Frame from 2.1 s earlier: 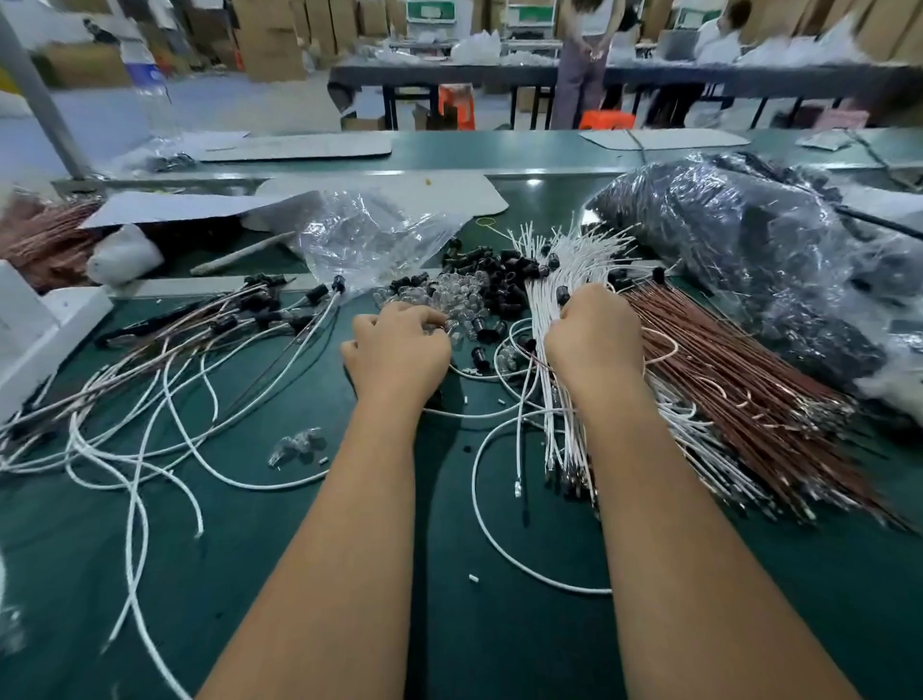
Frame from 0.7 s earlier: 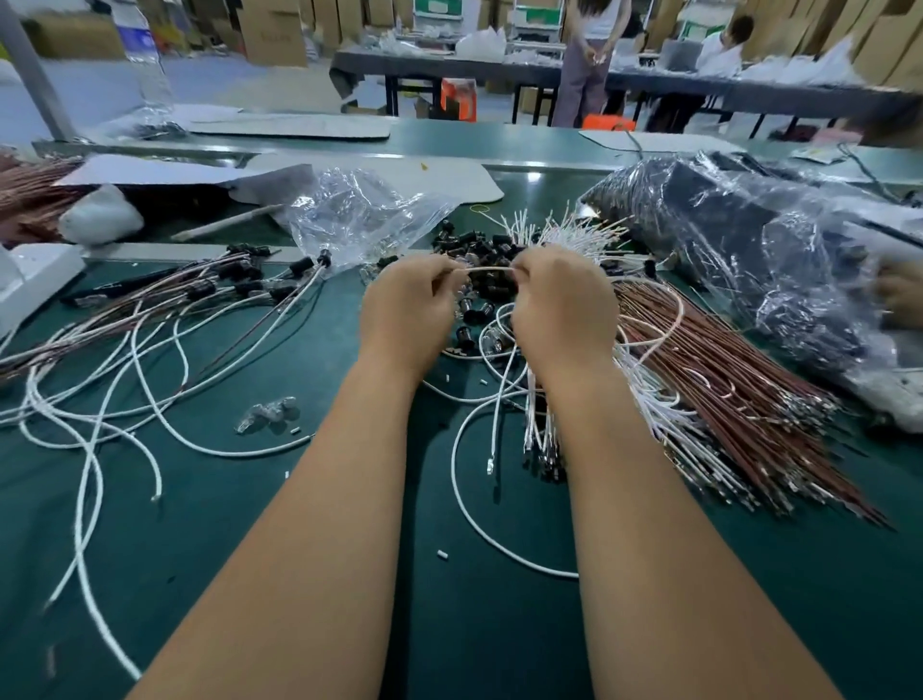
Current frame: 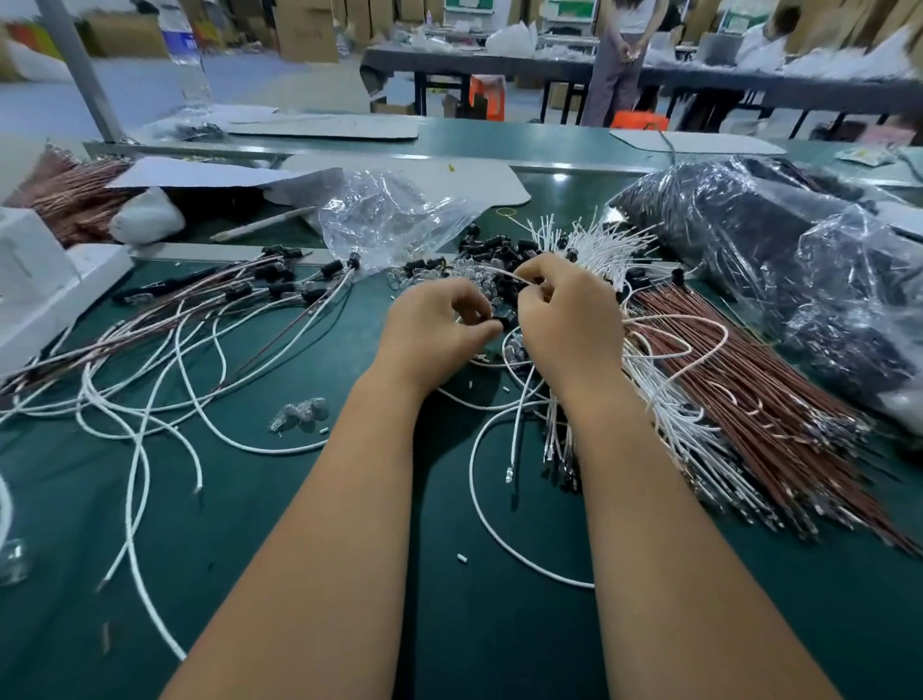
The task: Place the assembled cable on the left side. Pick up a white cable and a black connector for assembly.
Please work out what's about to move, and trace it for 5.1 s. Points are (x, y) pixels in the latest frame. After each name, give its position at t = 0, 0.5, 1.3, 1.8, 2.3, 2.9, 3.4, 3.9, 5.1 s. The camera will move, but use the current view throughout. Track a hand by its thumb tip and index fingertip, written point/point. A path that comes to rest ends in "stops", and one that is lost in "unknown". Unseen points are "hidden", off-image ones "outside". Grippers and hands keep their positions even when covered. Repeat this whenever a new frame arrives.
white cable: (666, 316) (653, 316) (653, 307) (648, 320) (645, 318) (646, 317) (490, 266) (467, 281) (345, 332)
black socket connector: (483, 320) (458, 253) (478, 268) (481, 265) (487, 269) (491, 277) (358, 248) (428, 277) (455, 287)
left hand: (503, 322)/(493, 314) (459, 263)/(455, 245) (474, 263)/(469, 262) (482, 259)/(474, 274) (489, 280)/(479, 263) (484, 269)/(485, 280) (350, 232)/(347, 246) (420, 263)/(422, 276) (450, 287)/(456, 282)
right hand: (537, 287)/(516, 268) (513, 268)/(499, 257) (522, 284)/(492, 263) (515, 283)/(509, 240) (512, 285)/(509, 242) (510, 286)/(486, 267) (547, 277)/(540, 271) (551, 283)/(548, 269) (502, 293)/(498, 297)

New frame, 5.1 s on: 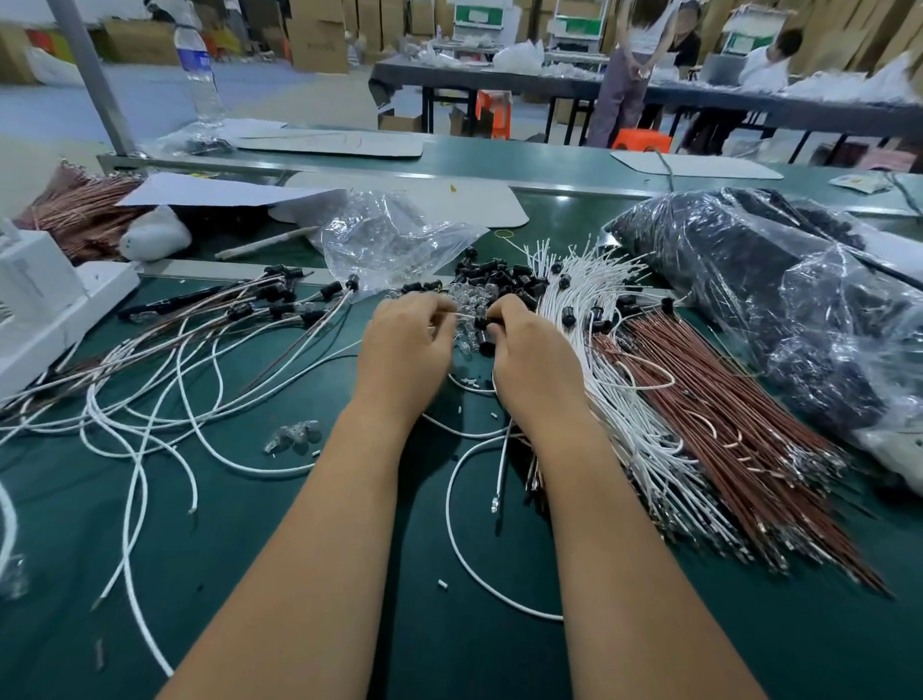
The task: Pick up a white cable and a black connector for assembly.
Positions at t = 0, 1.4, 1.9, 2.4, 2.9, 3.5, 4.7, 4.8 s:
white cable: (343, 355) (344, 367) (336, 370) (337, 373) (344, 372) (349, 371) (304, 372) (302, 368)
black socket connector: (450, 313) (485, 318) (487, 319) (489, 321) (490, 326) (493, 332) (445, 297) (444, 312)
brown cable: hidden hidden hidden hidden hidden (696, 376) (600, 322) (599, 324)
left hand: (445, 313)/(451, 309) (464, 319)/(473, 318) (476, 323)/(475, 321) (476, 324)/(484, 316) (485, 325)/(490, 324) (484, 328)/(488, 332) (436, 306)/(437, 297) (432, 316)/(436, 309)
right hand: (495, 321)/(491, 324) (506, 309)/(499, 315) (502, 309)/(495, 315) (497, 313)/(491, 313) (674, 330)/(640, 309) (704, 376)/(685, 387) (509, 298)/(503, 289) (514, 300)/(504, 295)

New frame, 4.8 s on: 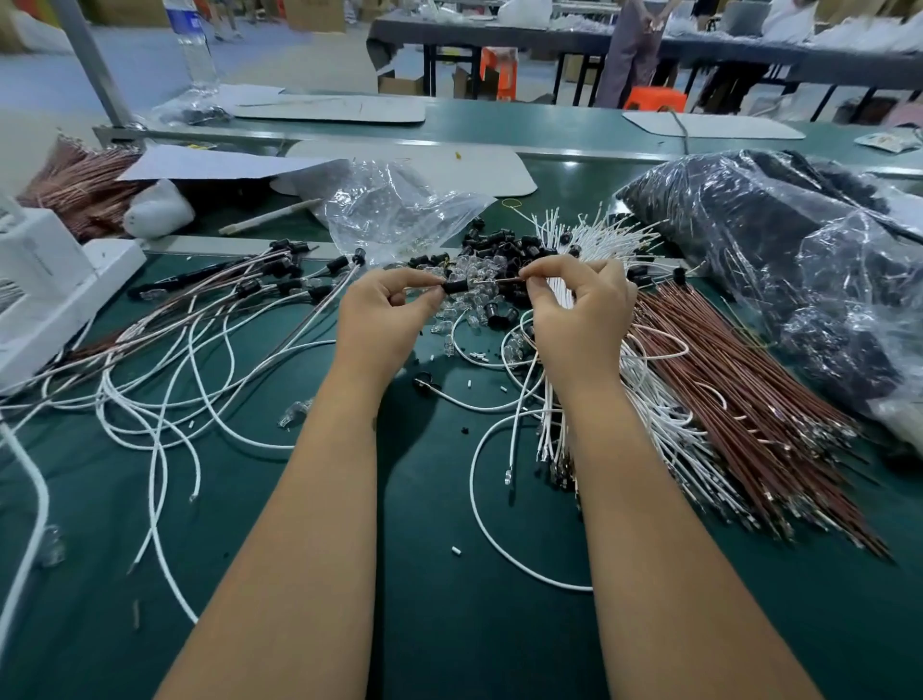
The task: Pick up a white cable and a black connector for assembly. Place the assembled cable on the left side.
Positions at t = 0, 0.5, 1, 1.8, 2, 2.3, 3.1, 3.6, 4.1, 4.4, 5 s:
white cable: (314, 343) (317, 342) (331, 340) (357, 305) (351, 310) (349, 314) (348, 319) (350, 334) (353, 337) (354, 338) (336, 337)
black socket connector: (454, 286) (463, 291) (478, 295) (488, 297) (479, 305) (474, 296) (488, 299) (494, 288) (497, 290) (496, 285) (482, 298)
brown cable: (613, 296) (606, 287) (546, 297) (442, 312) (436, 313) (434, 314) (438, 319) (405, 340) (403, 349) (398, 352) (376, 356)
left hand: (442, 289)/(447, 283) (452, 293)/(454, 286) (465, 297)/(463, 299) (470, 297)/(491, 277) (451, 297)/(469, 287) (446, 296)/(466, 287) (473, 306)/(479, 298) (477, 298)/(479, 311) (475, 301)/(483, 313) (479, 295)/(487, 304) (472, 309)/(481, 303)
right hand: (526, 272)/(515, 267) (542, 272)/(532, 268) (512, 300)/(490, 267) (503, 297)/(496, 287) (515, 302)/(494, 294) (531, 282)/(517, 280) (539, 273)/(533, 275) (522, 281)/(513, 278) (516, 279)/(517, 275) (518, 298)/(504, 284) (489, 289)/(500, 287)

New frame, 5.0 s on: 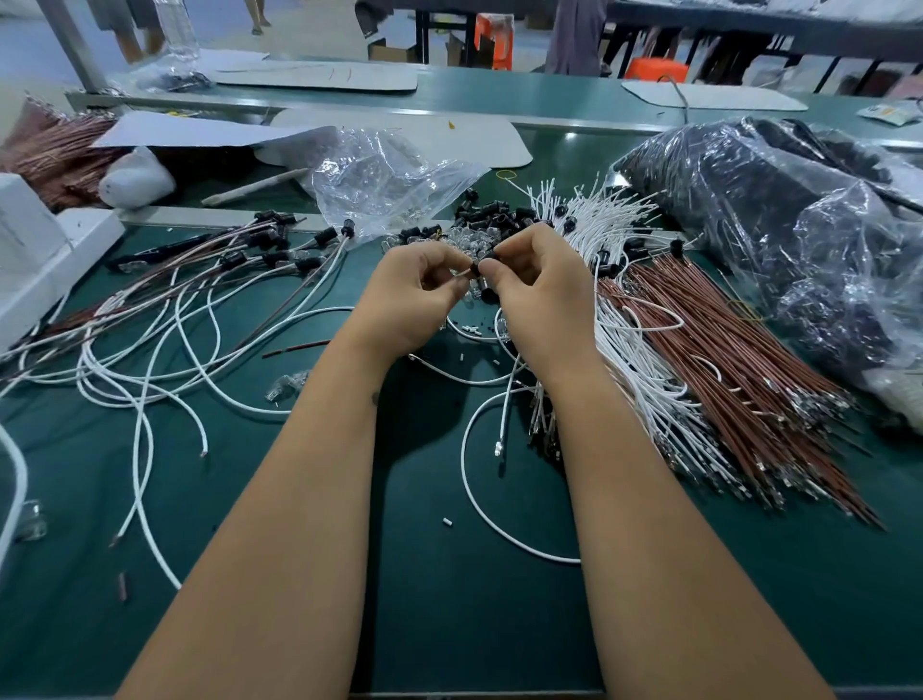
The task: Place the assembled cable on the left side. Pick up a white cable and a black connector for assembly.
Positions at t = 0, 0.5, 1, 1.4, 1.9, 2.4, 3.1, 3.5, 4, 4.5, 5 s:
black socket connector: (476, 268) (458, 245) (463, 258) (468, 256) (480, 269) (476, 268) (482, 270) (480, 273) (485, 270) (481, 270) (455, 250)
brown cable: (368, 329) (362, 297) (357, 307) (361, 306) (360, 308) (353, 308) (354, 310) (353, 312) (354, 313) (352, 313) (344, 317)
small metal contact: hidden (464, 306) (487, 254) (500, 250) (498, 263) (491, 265) (498, 265) (494, 269) (500, 267) (495, 267) (512, 254)
left hand: (466, 280)/(475, 275) (449, 253)/(458, 245) (439, 262)/(455, 264) (454, 264)/(467, 278) (463, 277)/(469, 274) (461, 273)/(466, 265) (470, 274)/(471, 275) (466, 265)/(465, 282) (471, 276)/(471, 271) (468, 274)/(468, 271) (439, 259)/(448, 259)
right hand: (483, 259)/(495, 256) (457, 302)/(459, 294) (486, 257)/(490, 252) (507, 244)/(502, 248) (500, 251)/(498, 258) (496, 256)/(495, 265) (500, 257)/(501, 263) (495, 258)/(498, 265) (500, 256)/(500, 263) (497, 258)/(500, 273) (524, 244)/(518, 251)

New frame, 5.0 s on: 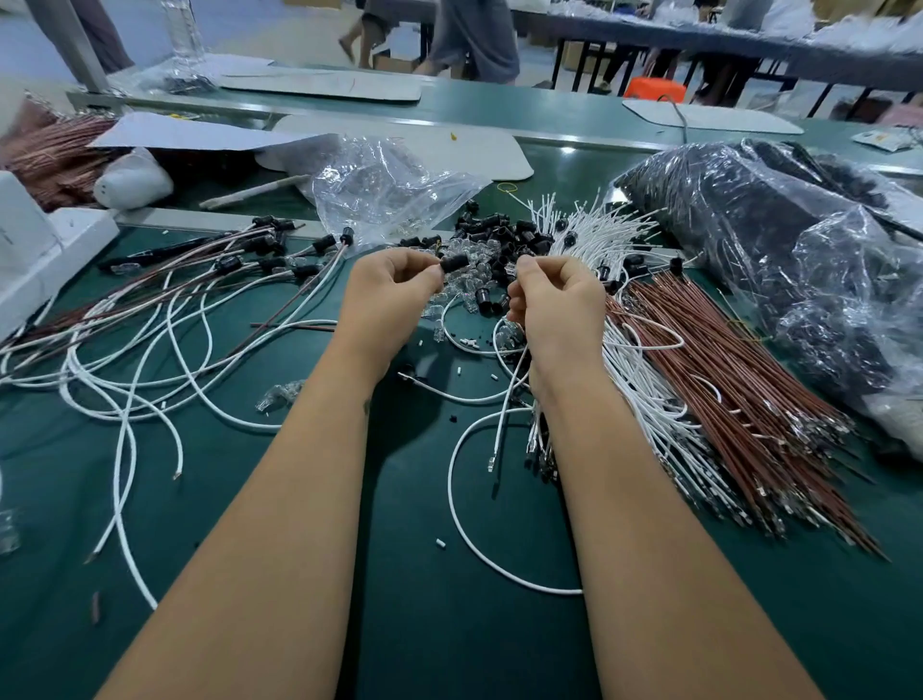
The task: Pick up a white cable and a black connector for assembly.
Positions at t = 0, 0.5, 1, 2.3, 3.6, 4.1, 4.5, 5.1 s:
white cable: (310, 322) (295, 343) (315, 318) (322, 313) stops
black socket connector: (454, 263) (436, 237) (463, 254) (475, 277) stops
small metal contact: (512, 268) (498, 271) (492, 267) (494, 273) (490, 278) stops
left hand: (438, 271)/(447, 271) (439, 250)/(443, 234) (444, 265)/(454, 260) (456, 279)/(464, 279) (463, 276)/(463, 282) stops
right hand: (524, 259)/(518, 266) (504, 263)/(498, 267) (500, 268)/(495, 261) (499, 265)/(499, 264) (493, 270)/(492, 271) (495, 271)/(496, 274) (491, 277)/(492, 281) (497, 271)/(495, 277)

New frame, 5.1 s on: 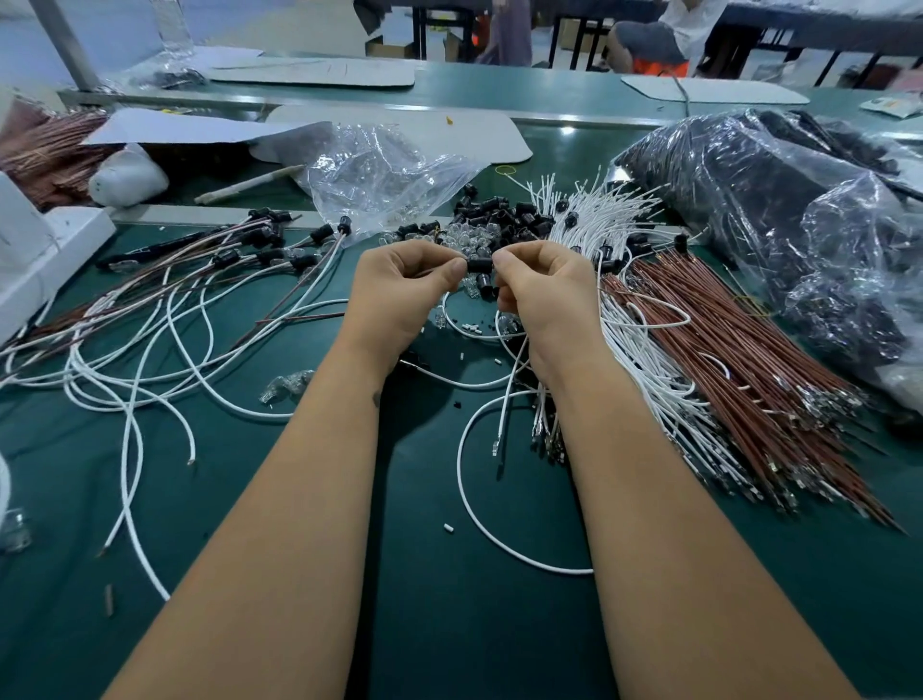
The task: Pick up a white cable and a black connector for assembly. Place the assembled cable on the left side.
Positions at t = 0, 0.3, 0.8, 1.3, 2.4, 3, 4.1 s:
white cable: (322, 303) (321, 302) (328, 303) (330, 299) (213, 271) stops
black socket connector: (479, 266) (473, 262) (478, 244) (486, 242) (321, 230) stops
small metal contact: (493, 264) (485, 260) (493, 237) (493, 238) hidden hidden hidden
white cable: hidden hidden hidden hidden (575, 268) (600, 269) (600, 225)
black socket connector: hidden hidden hidden hidden hidden (477, 275) (447, 243)
left hand: (463, 267)/(463, 265) (463, 261)/(464, 263) (464, 247)/(467, 269) (474, 242)/(479, 254) (466, 277)/(477, 254) (463, 271)/(486, 266) (446, 242)/(455, 242)
right hand: (497, 254)/(495, 259) (485, 257)/(488, 264) (521, 231)/(488, 235) (499, 240)/(501, 240) (574, 280)/(571, 279) (593, 291)/(589, 294) (649, 247)/(635, 193)

